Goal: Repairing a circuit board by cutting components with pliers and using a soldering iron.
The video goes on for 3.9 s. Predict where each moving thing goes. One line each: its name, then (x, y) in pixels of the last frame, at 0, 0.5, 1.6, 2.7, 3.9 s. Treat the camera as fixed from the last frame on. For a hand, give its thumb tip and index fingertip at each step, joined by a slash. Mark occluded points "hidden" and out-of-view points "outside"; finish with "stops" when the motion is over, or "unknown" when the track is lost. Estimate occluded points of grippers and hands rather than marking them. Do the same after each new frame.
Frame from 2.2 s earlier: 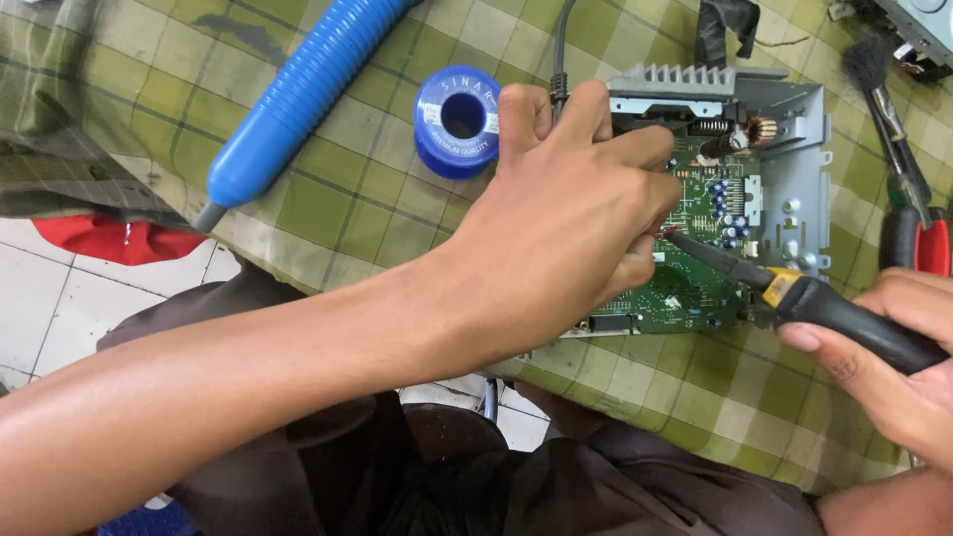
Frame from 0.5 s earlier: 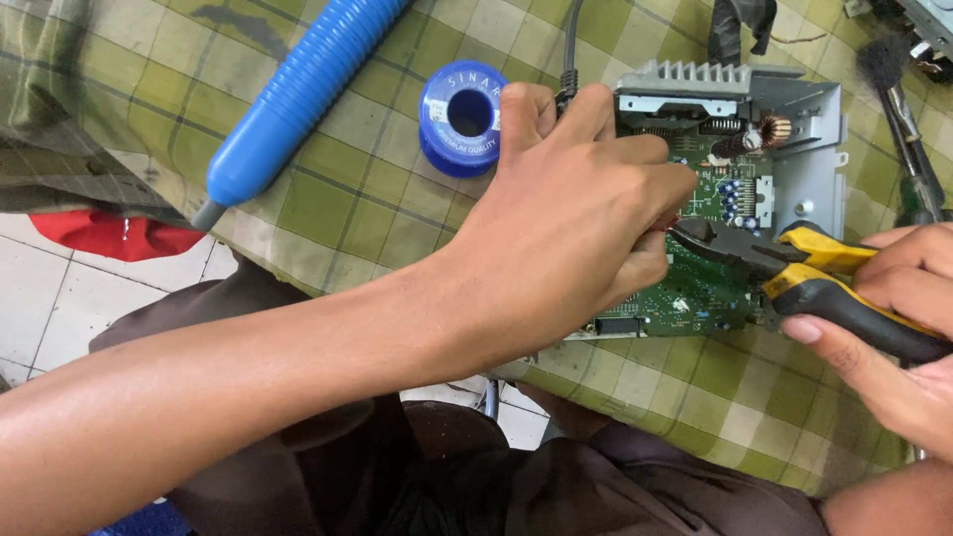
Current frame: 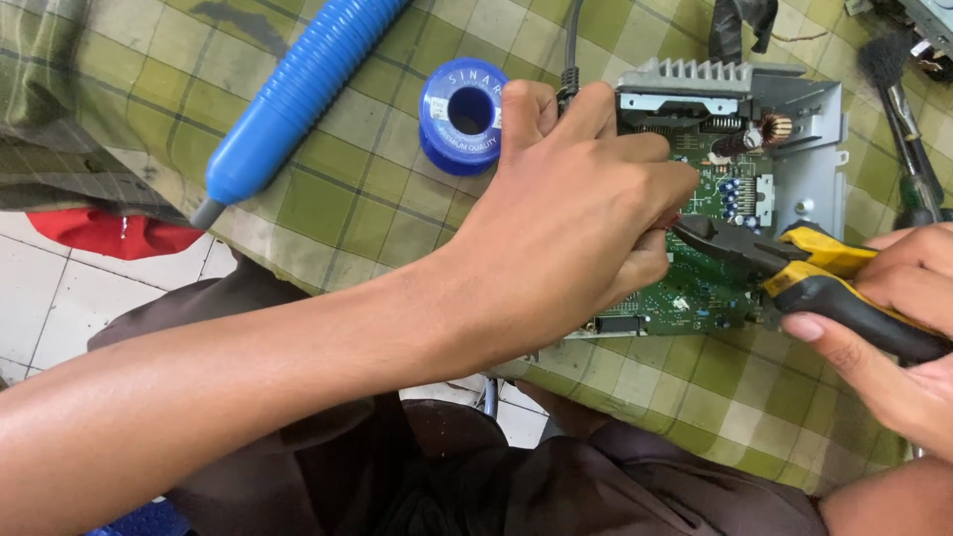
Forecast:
yellow and black cutting pliers: (800, 270) (801, 273) (802, 302) (827, 316) (819, 286)
left hand: (631, 222)/(626, 241) (628, 224)/(620, 245) (648, 262)/(651, 246) (656, 259)/(688, 257) (672, 265)/(653, 246)
right hand: (794, 323)/(839, 311) (789, 324)/(840, 321) (797, 346)/(844, 358) (839, 350)/(856, 370) (838, 342)/(855, 334)

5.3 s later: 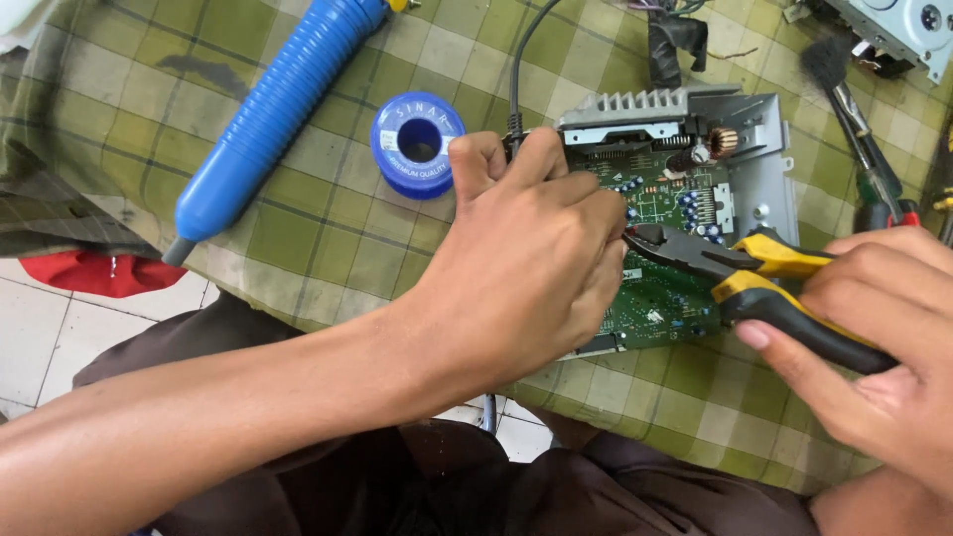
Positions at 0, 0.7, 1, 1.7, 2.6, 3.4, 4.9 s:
yellow and black cutting pliers: (748, 275) (839, 271) (926, 184) (818, 160) stops
left hand: (605, 254)/(577, 272) (596, 254)/(586, 267) (618, 251)/(599, 244) (601, 257)/(562, 278) (617, 258)/(585, 264) (556, 247)/(583, 269) (599, 259)/(596, 268)
right hand: (742, 325)/(789, 328) (810, 340)/(804, 275) (906, 217)/(942, 223) (625, 272)/(653, 261) (649, 263)/(668, 267) (676, 252)/(680, 269) (666, 253)/(666, 270)

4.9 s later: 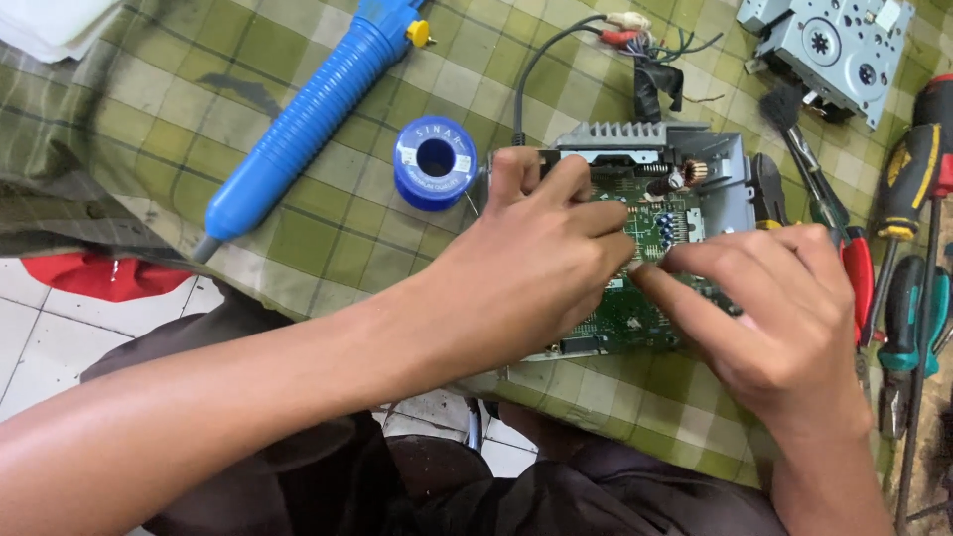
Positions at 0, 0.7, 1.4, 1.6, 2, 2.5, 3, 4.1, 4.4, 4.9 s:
yellow and black cutting pliers: (767, 197) (767, 197) (847, 215) (915, 202) (796, 260) (734, 280) (720, 278) (707, 274) stops
left hand: (591, 264)/(589, 272) (612, 289)/(597, 272) (606, 258)/(599, 261) (598, 257)/(603, 260) (605, 267)/(616, 262) (608, 258)/(609, 242) (589, 261)/(613, 199) (583, 264)/(605, 205) (586, 264)/(612, 211) (571, 259)/(612, 217)
right hand: (649, 258)/(649, 272) (788, 225)/(779, 195) (851, 243)/(866, 233) (892, 222)/outside (785, 299)/(820, 270) (733, 308)/(773, 305) (719, 309)/(758, 310) (691, 306)/(758, 300) (705, 273)/(732, 221) (724, 286)/(730, 230)

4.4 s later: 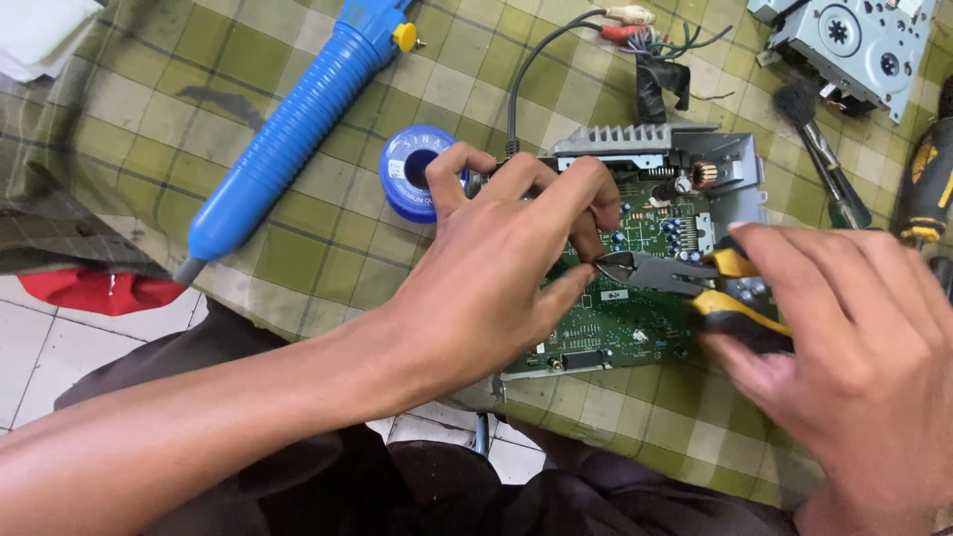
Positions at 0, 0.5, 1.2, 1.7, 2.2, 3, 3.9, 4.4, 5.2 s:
yellow and black cutting pliers: (715, 287) (709, 291) (705, 296) (709, 297) (703, 296) (666, 313) (699, 293) (705, 302) (703, 304)
left hand: (585, 286)/(611, 233) (569, 281)/(611, 240) (570, 290)/(606, 270) (582, 316)/(574, 299) (585, 305)/(579, 298) (621, 375)/(604, 243) (540, 278)/(535, 295) (574, 289)/(570, 301) (568, 273)/(563, 296)
right hand: (715, 291)/(744, 238) (735, 305)/(742, 245) (749, 283)/(739, 264) (758, 297)/(744, 261) (752, 291)/(726, 243) (698, 309)/(698, 310) (727, 308)/(726, 279) (742, 271)/(730, 259) (728, 277)/(731, 284)

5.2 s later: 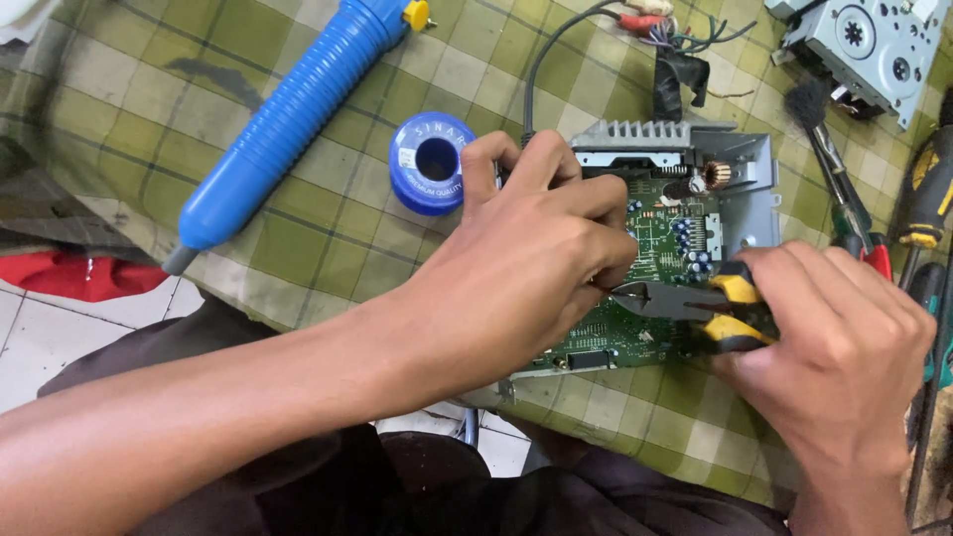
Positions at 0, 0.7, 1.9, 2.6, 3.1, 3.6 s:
yellow and black cutting pliers: (721, 308) (911, 259) (880, 246) stops
left hand: (592, 274)/(588, 299) (602, 300)/(601, 292) (631, 309)/(615, 289) (629, 305)/(620, 286) (653, 310)/(632, 278) (470, 236)/(497, 155)
right hand: (750, 282)/(753, 289) (874, 226)/(932, 214) (681, 292)/(682, 301) (664, 290)/(675, 284) (688, 291)/(690, 275) (799, 264)/(801, 260)

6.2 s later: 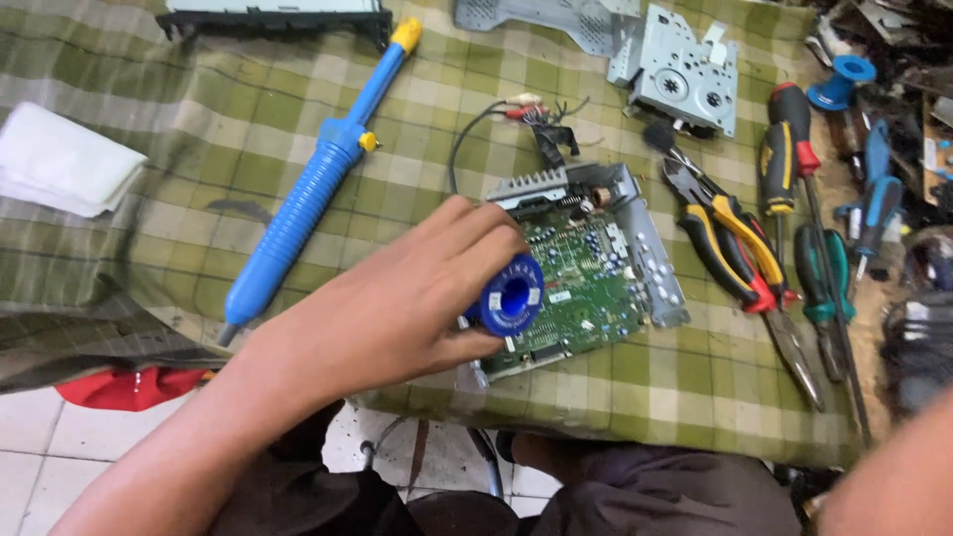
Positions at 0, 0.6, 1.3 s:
orange-handled soldering iron: hidden (754, 413) (714, 395)
left hand: (500, 357)/(514, 269) (516, 319)/(509, 268) (516, 312)/(497, 271)
right hand: (925, 306)/(923, 307) (801, 448)/(817, 463) (756, 414)/(776, 427)

